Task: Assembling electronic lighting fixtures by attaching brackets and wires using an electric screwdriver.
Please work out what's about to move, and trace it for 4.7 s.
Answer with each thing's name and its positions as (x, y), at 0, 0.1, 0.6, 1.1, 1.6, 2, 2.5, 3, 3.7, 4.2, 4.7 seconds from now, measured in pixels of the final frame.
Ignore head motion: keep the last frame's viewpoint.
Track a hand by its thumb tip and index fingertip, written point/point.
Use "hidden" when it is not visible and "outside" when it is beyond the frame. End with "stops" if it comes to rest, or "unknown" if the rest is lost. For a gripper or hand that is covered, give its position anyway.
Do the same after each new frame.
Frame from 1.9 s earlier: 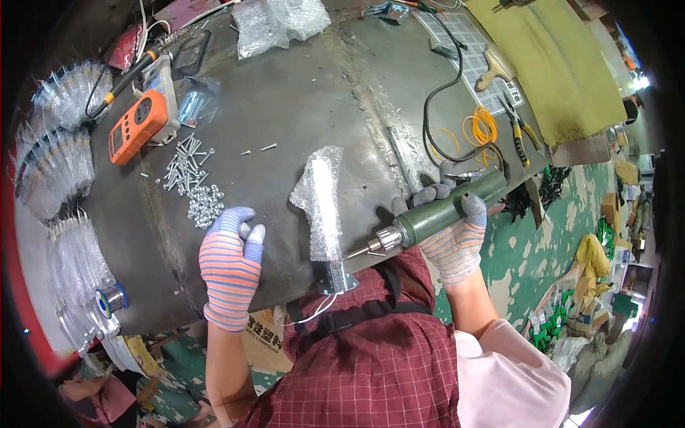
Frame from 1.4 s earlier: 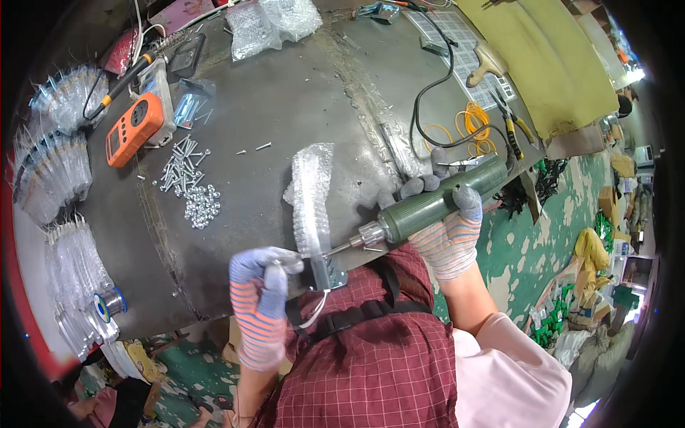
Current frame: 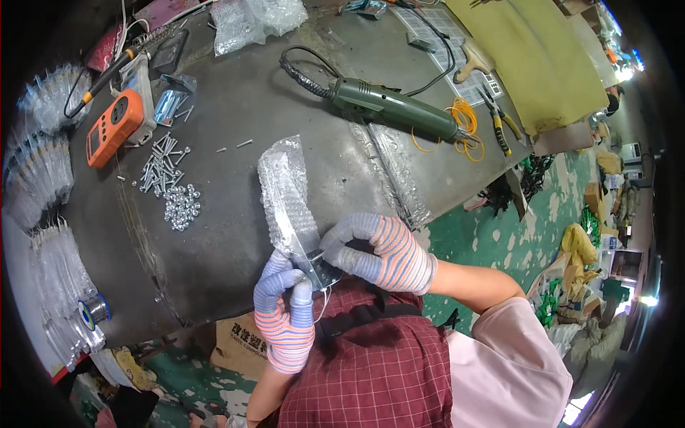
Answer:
green electric screwdriver: (394, 109) (394, 109) (394, 109) (388, 101) (438, 198) (430, 200) (429, 200) (429, 199) (426, 190) (429, 173) (426, 179)
bubble-wrapped light fixture with bracket: (291, 212) (291, 211) (290, 206) (294, 208) (292, 212) (292, 210) (297, 211) (298, 213) (327, 197) (326, 191) (328, 189)
left hand: (304, 281)/(291, 272) (308, 283)/(296, 274) (313, 281)/(299, 273) (307, 276)/(295, 268) (301, 280)/(285, 272) (303, 280)/(287, 273) (299, 275)/(293, 263) (299, 278)/(303, 268) (334, 259)/(331, 245) (330, 255)/(326, 242) (331, 254)/(326, 241)
right hand: (333, 259)/(327, 252) (335, 261)/(331, 254) (315, 264)/(323, 251) (405, 122)/(397, 77) (483, 171)/(450, 149) (465, 174)/(438, 151) (465, 173)/(433, 152) (466, 173)/(438, 150) (467, 166)/(441, 153) (455, 154)/(437, 142) (460, 157)/(440, 144)

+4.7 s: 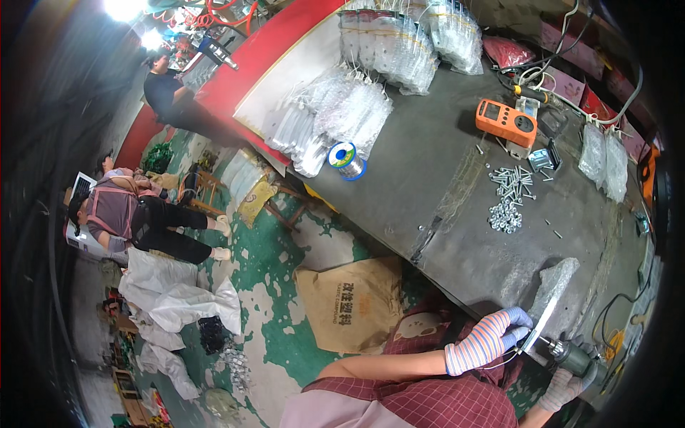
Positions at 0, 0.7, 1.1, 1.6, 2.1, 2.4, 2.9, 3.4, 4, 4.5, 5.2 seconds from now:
green electric screwdriver: (572, 357) (572, 361) (577, 359) (567, 366) (587, 364) (574, 369) (584, 364) (586, 371) (615, 283) (603, 269) (603, 269)
bubble-wrapped light fixture with bracket: (550, 303) (548, 302) (551, 300) (530, 292) (539, 290) (544, 293) (537, 291) (541, 294) (546, 286) (559, 276) (534, 264)
left hand: (524, 333)/(529, 325) (524, 331)/(526, 325) (526, 331)/(528, 324) (499, 323)/(499, 321) (514, 322)/(513, 318) (518, 325)/(518, 318) (513, 330)/(512, 325) (514, 323)/(515, 319) (522, 311)/(523, 277) (519, 335)/(536, 290) (515, 299)/(520, 289)
right hand: (592, 365)/(594, 347) (592, 369)/(595, 351) (594, 370)/(597, 351) (585, 373)/(594, 353) (598, 378)/(621, 345) (593, 374)/(603, 350) (594, 371)/(609, 348) (598, 389)/(613, 362) (614, 286)/(628, 263) (550, 313)/(563, 296) (593, 342)/(602, 334)

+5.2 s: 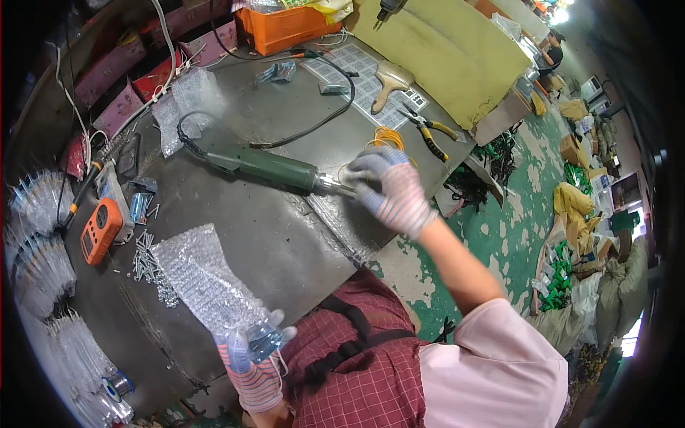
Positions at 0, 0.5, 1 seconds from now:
bubble-wrapped light fixture with bracket: (213, 289) (241, 273) (240, 291)
left hand: (235, 334)/(240, 304) (255, 322)/(258, 294) (249, 351)/(263, 326)
right hand: (356, 196)/(355, 179) (368, 194)/(355, 188) (267, 258)/(246, 231)

